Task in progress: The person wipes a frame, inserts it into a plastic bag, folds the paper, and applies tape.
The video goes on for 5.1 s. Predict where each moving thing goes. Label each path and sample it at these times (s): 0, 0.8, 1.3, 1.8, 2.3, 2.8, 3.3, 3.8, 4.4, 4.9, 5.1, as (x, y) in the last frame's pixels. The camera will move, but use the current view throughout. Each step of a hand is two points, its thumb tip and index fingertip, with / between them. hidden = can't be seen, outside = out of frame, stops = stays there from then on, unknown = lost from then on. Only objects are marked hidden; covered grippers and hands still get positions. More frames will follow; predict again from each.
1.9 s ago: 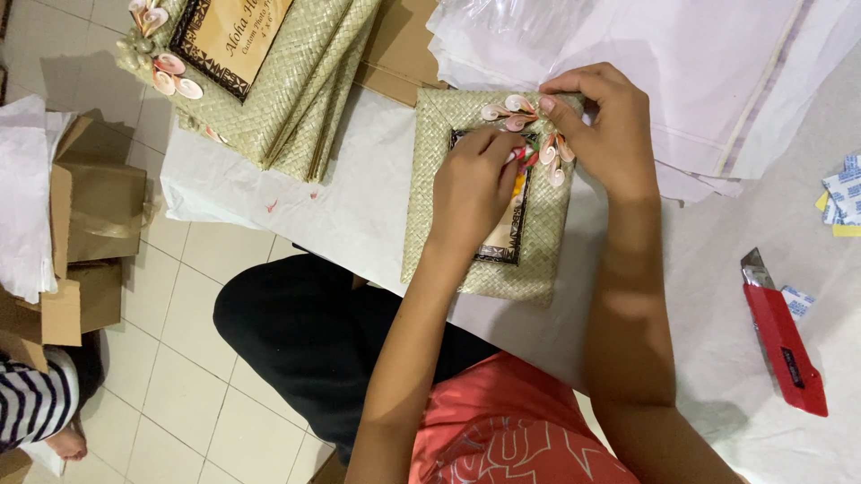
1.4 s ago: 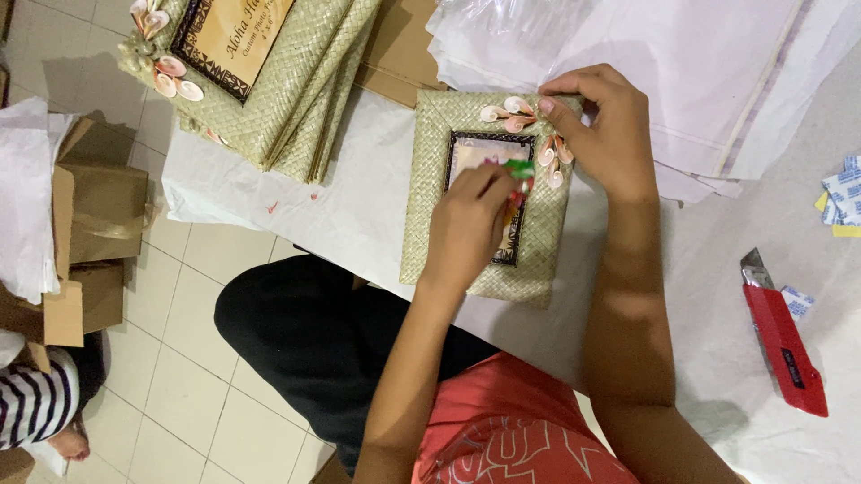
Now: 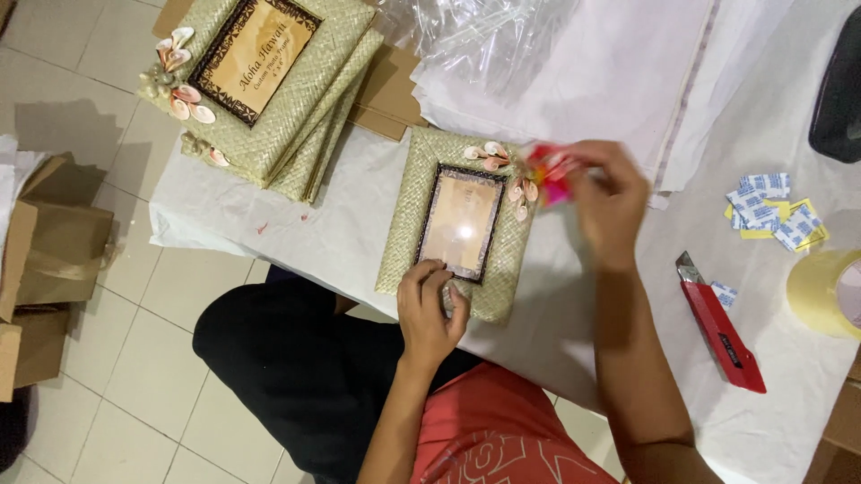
red multicolored cloth: (550, 171) (514, 163) (534, 173) (581, 184) (551, 174) (552, 173) (588, 176) (536, 166) (552, 172) (569, 170) (553, 175)
right hand: (564, 160)/(565, 155) (529, 173)/(531, 168) (550, 182)/(548, 164) (582, 180)/(583, 156) (522, 178)/(530, 170) (540, 176)/(542, 164) (584, 174)/(576, 164) (525, 182)/(528, 177) (536, 176)/(546, 155) (543, 167)/(553, 156) (529, 179)/(538, 162)

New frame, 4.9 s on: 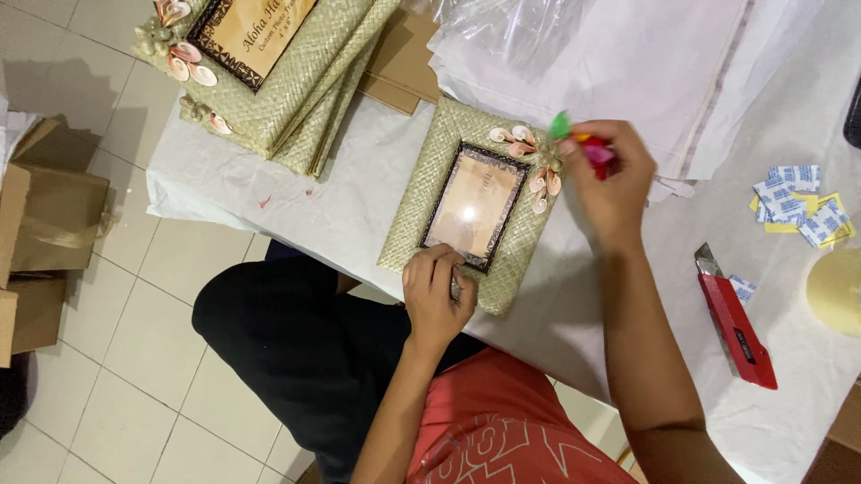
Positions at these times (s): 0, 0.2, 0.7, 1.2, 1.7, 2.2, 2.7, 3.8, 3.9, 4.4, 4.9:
red multicolored cloth: (591, 148) (572, 153) (573, 154) (575, 151) (570, 159) (587, 156) (570, 160) (580, 159) (586, 158) (571, 180) (565, 213)
right hand: (563, 144)/(574, 133) (546, 156)/(558, 138) (556, 151)/(568, 141) (560, 145)/(572, 139) (548, 159)/(563, 147) (568, 147)/(578, 142) (544, 154)/(559, 149) (557, 154)/(565, 150) (566, 149)/(575, 147) (547, 178)/(550, 171) (546, 214)/(539, 209)

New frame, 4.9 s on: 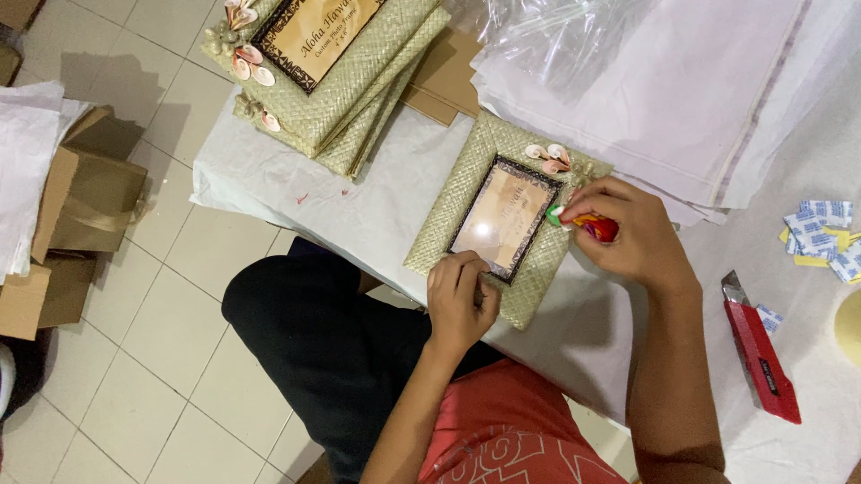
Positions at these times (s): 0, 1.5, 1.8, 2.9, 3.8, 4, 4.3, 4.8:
red multicolored cloth: (593, 225) (506, 248) (519, 234) (534, 154) (525, 163) (509, 157) (544, 170) (520, 170)
left hand: (480, 282)/(487, 273) (475, 277)/(484, 255) (510, 257)/(515, 247) (508, 169)/(527, 148) (502, 174)/(519, 150) (491, 165)/(508, 139) (539, 196)/(564, 160) (500, 194)/(522, 154)
right hand: (574, 224)/(568, 219) (533, 220)/(522, 217) (584, 176)/(590, 159) (583, 172)/(582, 168) stops

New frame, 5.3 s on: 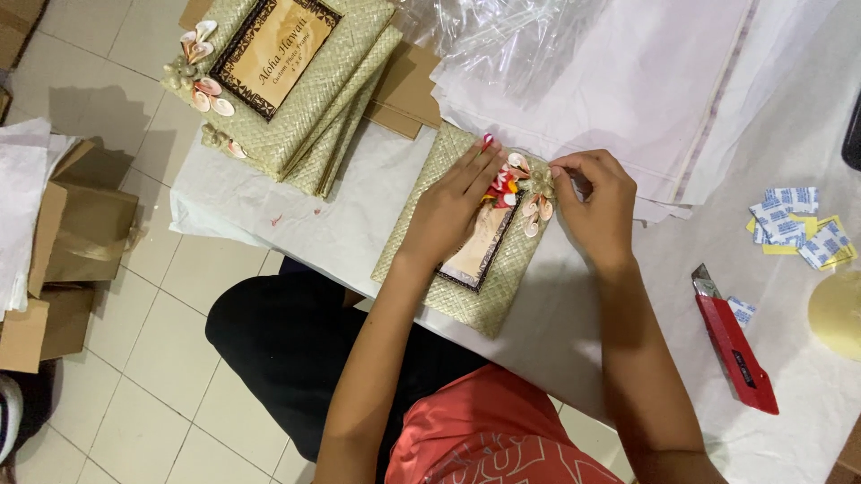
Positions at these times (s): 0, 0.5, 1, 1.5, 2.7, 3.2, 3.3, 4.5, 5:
red multicolored cloth: (498, 179) (472, 177) (505, 175) (491, 168) (462, 157) (418, 247) (415, 260) (511, 248) (508, 211)
left hand: (491, 195)/(504, 157) (462, 191)/(465, 171) (492, 179)/(501, 157) (475, 177)/(486, 162) (438, 169)/(458, 142) (390, 265)/(410, 235) (389, 274)/(410, 246) (509, 264)/(510, 232) (503, 229)/(512, 204)
right hand: (558, 170)/(554, 168) (558, 169)/(555, 168) (558, 172)/(555, 170) (558, 170)/(556, 167) (559, 171)/(555, 170) (560, 173)/(555, 172) (559, 173)/(555, 171) (561, 170)/(554, 170) (543, 179)/(550, 169)

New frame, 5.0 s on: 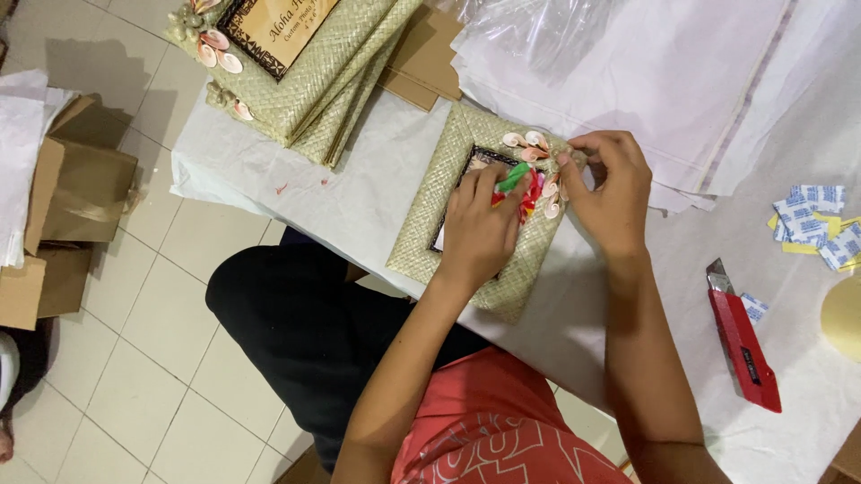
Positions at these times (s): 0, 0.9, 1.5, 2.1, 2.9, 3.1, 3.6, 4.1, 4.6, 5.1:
red multicolored cloth: (523, 188) (512, 199) (477, 191) (474, 224) (494, 239) (461, 239) (462, 245) (482, 249) (479, 258) (479, 270)
left hand: (516, 207)/(528, 182) (490, 221)/(504, 200) (460, 218)/(465, 193) (454, 253)/(468, 228) (483, 274)/(496, 253) (447, 260)/(461, 250) (455, 258)/(463, 250) (508, 318)/(497, 255) (513, 332)/(494, 276) (511, 338)/(491, 292)
right hand: (563, 157)/(571, 146) (557, 158)/(569, 145) (559, 157)/(571, 145) (559, 157)/(570, 145) (559, 155)/(571, 142) (560, 155)/(570, 142) (560, 151)/(570, 139) (561, 151)/(571, 139) (597, 139)/(588, 114) (587, 150)/(558, 152)

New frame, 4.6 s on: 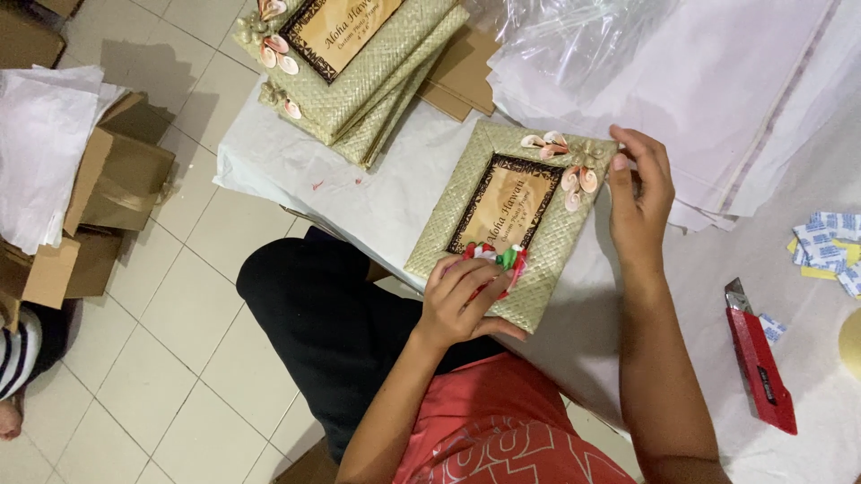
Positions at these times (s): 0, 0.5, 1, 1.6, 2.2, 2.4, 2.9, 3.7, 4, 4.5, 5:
woven photo frame with shells: (506, 218) (505, 222) (511, 214) (514, 200) (509, 216) (507, 217) (525, 200) (552, 180) (562, 205) (546, 193) (557, 204)
red multicolored cloth: (499, 259) (499, 271) (443, 245) (416, 228) (451, 183) (470, 134) (465, 153) (426, 210) (455, 251) (450, 244) (460, 262)
left hand: (528, 333)/(513, 278) (526, 338)/(509, 292) (440, 262)/(440, 250) (401, 243)/(403, 227) (441, 192)/(441, 179) (460, 144)/(460, 128) (452, 167)/(453, 150) (412, 213)/(416, 205) (432, 225)/(470, 226) (469, 225)/(473, 224) (477, 232)/(475, 240)
right hand: (619, 153)/(611, 131) (608, 165)/(580, 167) (602, 165)/(587, 165) (618, 162)/(602, 167) (604, 169)/(590, 171) (600, 171)/(587, 173) (629, 160)/(613, 158) (653, 167)/(659, 189) (668, 163)/(658, 159) (650, 159)/(603, 138) (657, 133)/(626, 128)

